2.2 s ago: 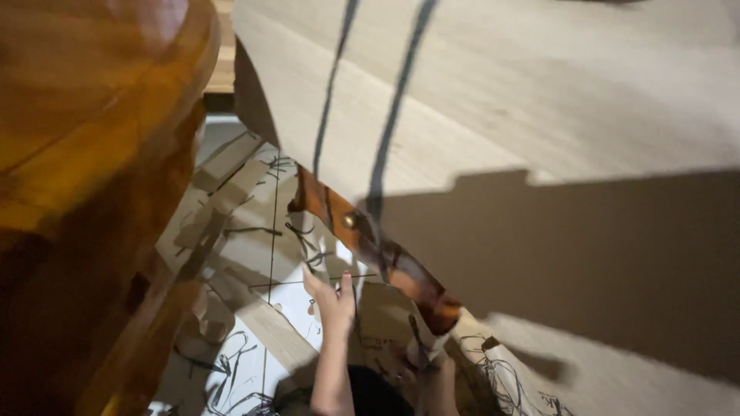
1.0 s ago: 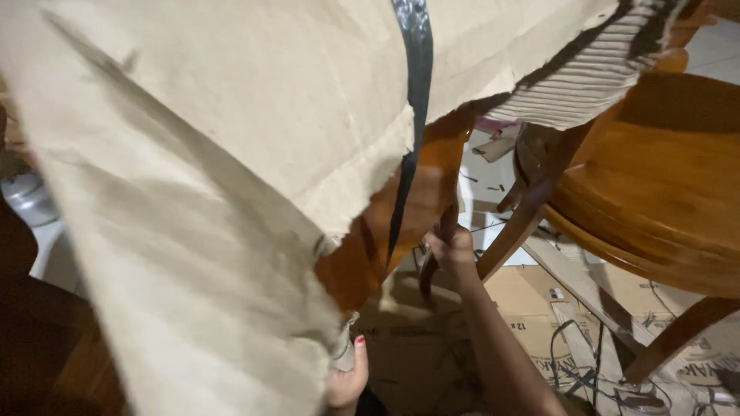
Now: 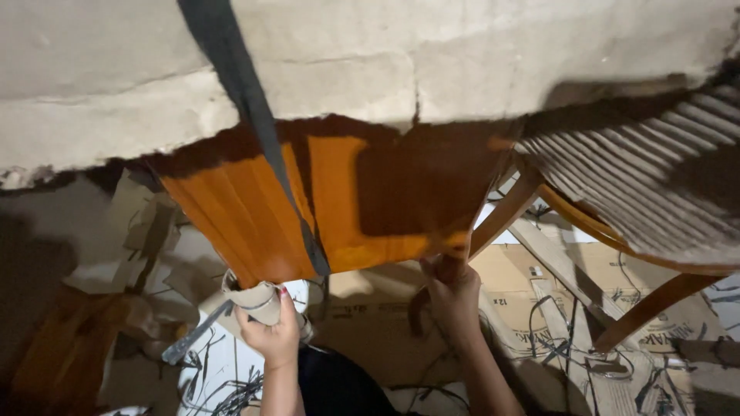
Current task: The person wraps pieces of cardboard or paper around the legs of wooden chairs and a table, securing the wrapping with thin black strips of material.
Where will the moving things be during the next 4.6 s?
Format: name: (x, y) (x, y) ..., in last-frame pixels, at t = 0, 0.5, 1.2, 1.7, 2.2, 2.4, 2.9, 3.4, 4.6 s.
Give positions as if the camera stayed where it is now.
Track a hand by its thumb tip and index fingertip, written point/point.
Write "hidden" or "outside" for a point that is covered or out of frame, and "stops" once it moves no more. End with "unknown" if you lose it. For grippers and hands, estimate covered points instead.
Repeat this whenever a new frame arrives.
small piece of brown cardboard: hidden hidden hidden (487, 322) (473, 311) (483, 301) (486, 313) (426, 322) (482, 360)
left hand: (282, 295)/(245, 292) (324, 316)/(254, 321) outside outside outside/(467, 406) (447, 382)/(452, 372) (487, 361)/(475, 314) (419, 331)/(414, 307) (458, 366)/(466, 351)
right hand: (424, 264)/(436, 282) (435, 312)/(447, 297) (467, 391)/(467, 382) (512, 360)/(516, 351) (487, 337)/(504, 340) (493, 337)/(503, 331) (491, 342)/(498, 335) (524, 377)/(515, 368) (474, 358)/(473, 352)

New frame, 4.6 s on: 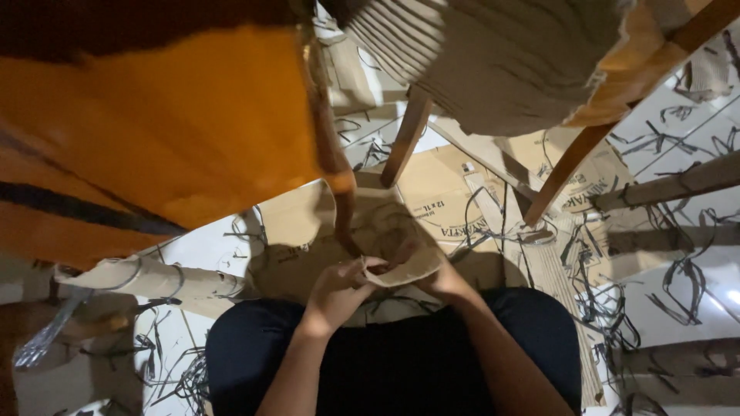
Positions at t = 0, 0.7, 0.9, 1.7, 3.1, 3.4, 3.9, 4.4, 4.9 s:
small piece of brown cardboard: (402, 266) (332, 216) (350, 209) (351, 204) (352, 194) (345, 194) (346, 195) (357, 192) (355, 192)
left hand: (381, 278)/(387, 262) (329, 234)/(320, 235) (332, 228)/(331, 222) (345, 232)/(341, 229) (326, 222)/(332, 215) (330, 222)/(336, 206) (361, 205)/(337, 178) (360, 207)/(362, 214) (359, 204)/(343, 209)
right hand: (402, 265)/(401, 260) (374, 231)/(366, 233) (370, 225)/(368, 225) (365, 205)/(385, 166) (364, 192)/(413, 167) (345, 189)/(371, 163) (357, 176)/(363, 165) (421, 215)/(409, 186) (418, 193)/(407, 194)

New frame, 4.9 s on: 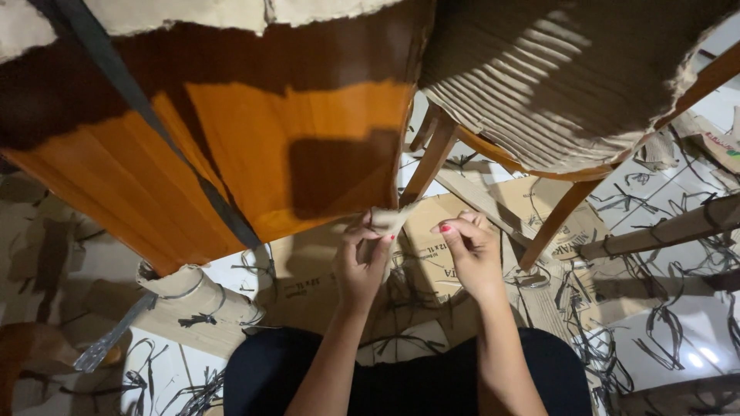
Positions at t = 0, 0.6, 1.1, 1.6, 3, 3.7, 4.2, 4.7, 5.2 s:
small piece of brown cardboard: (390, 222) (388, 220) (388, 221) (389, 220) (386, 218) (386, 224) (377, 238) (375, 233) (383, 234)
thin black tying strip: hidden (402, 281) (399, 287) (403, 276) (376, 218) (375, 216) (370, 217) (360, 248) (405, 224)
left hand: (389, 234)/(374, 238) (389, 233)/(380, 240) (389, 232)/(383, 240) (391, 233)/(384, 242) (388, 232)/(377, 237) (381, 226)/(374, 232) (364, 214)/(369, 214) (372, 234)/(377, 235) (401, 234)/(406, 227)
right hand: (443, 226)/(433, 227) (408, 299)/(410, 297) (361, 325)/(367, 324) (399, 293)/(399, 299) (372, 223)/(388, 223) (377, 217)/(384, 202) (375, 217)/(380, 198) (382, 214)/(388, 192) (431, 215)/(406, 184)

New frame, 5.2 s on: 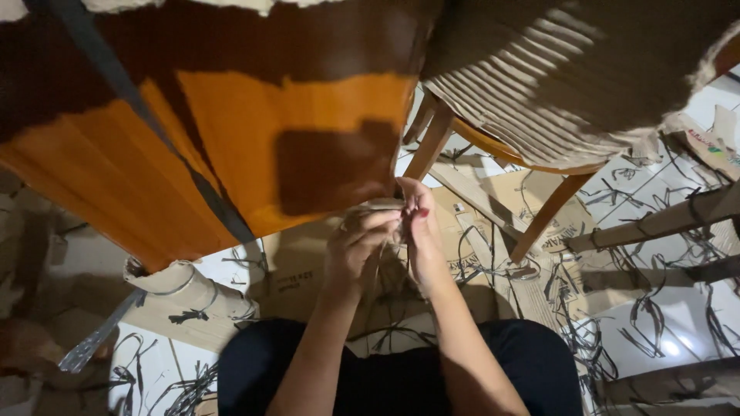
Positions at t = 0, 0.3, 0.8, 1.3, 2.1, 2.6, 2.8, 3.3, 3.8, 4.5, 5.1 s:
small piece of brown cardboard: (379, 231) (400, 246) (378, 246) (378, 248) (367, 259) (362, 267) stops
thin black tying strip: (399, 220) (402, 231) (399, 243) (372, 232) (387, 221) (384, 216) (384, 217) (380, 221) (375, 226) (377, 216) (378, 219)
left hand: (395, 230)/(401, 224) (400, 236)/(404, 232) (383, 233)/(396, 226) (383, 225)/(392, 220) (385, 225)/(384, 203) (385, 222)/(378, 221) (381, 225)/(380, 216) (374, 234)/(387, 235) (374, 247)/(364, 239) (343, 221)/(351, 229) (366, 228)/(354, 234)
right hand: (426, 211)/(400, 180) (403, 246)/(412, 229) (435, 279)/(419, 250) (392, 233)/(390, 231) (394, 218)/(386, 216) (388, 217)/(389, 221) (387, 223)/(389, 226) (385, 223)/(386, 228) (384, 220)/(387, 225) (390, 220)/(396, 219) (400, 231)/(396, 234)

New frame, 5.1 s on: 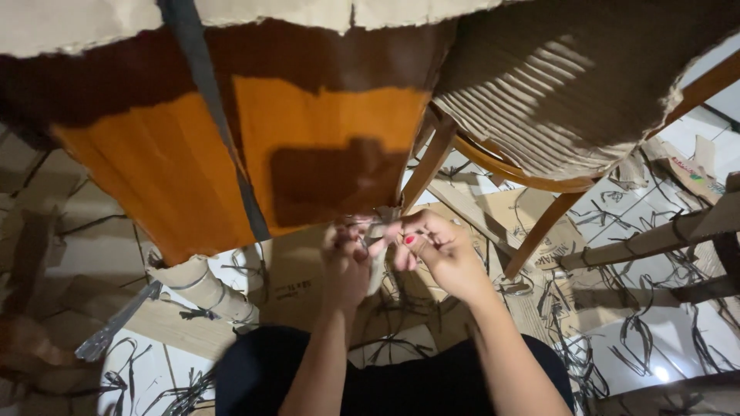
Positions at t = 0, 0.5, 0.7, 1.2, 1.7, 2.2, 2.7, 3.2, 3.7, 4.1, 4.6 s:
left hand: (368, 234)/(357, 240) (348, 225)/(346, 232) (325, 231)/(331, 233) (367, 236)/(372, 227) (380, 211)/(387, 215) (367, 235)/(379, 220) (384, 229)/(386, 225) (379, 229)/(381, 229) (376, 252)/(373, 206) (386, 227)/(374, 207) (354, 222)/(357, 227)
right hand: (404, 236)/(400, 239) (408, 221)/(408, 228) (398, 218)/(411, 225) (402, 211)/(398, 212) (395, 214)/(394, 215) (399, 235)/(392, 236) (397, 221)/(395, 222) (391, 226)/(389, 221) (396, 220)/(389, 219) (399, 221)/(388, 222) (402, 219)/(401, 222)

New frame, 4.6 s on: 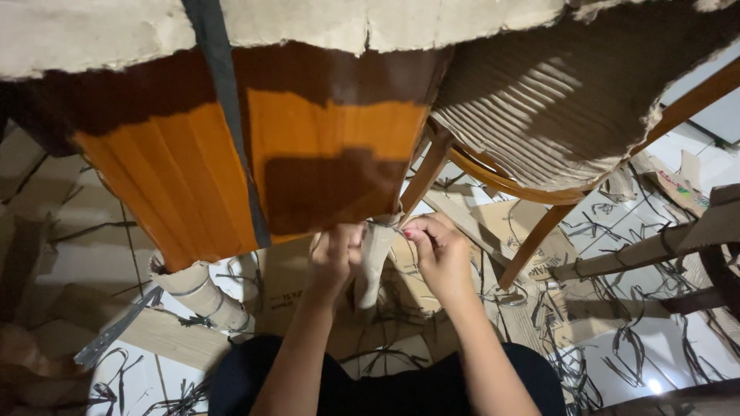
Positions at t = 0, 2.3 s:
left hand: (357, 230)/(360, 235) (456, 361)/(457, 360)
right hand: (406, 228)/(404, 231) (470, 307)/(471, 293)

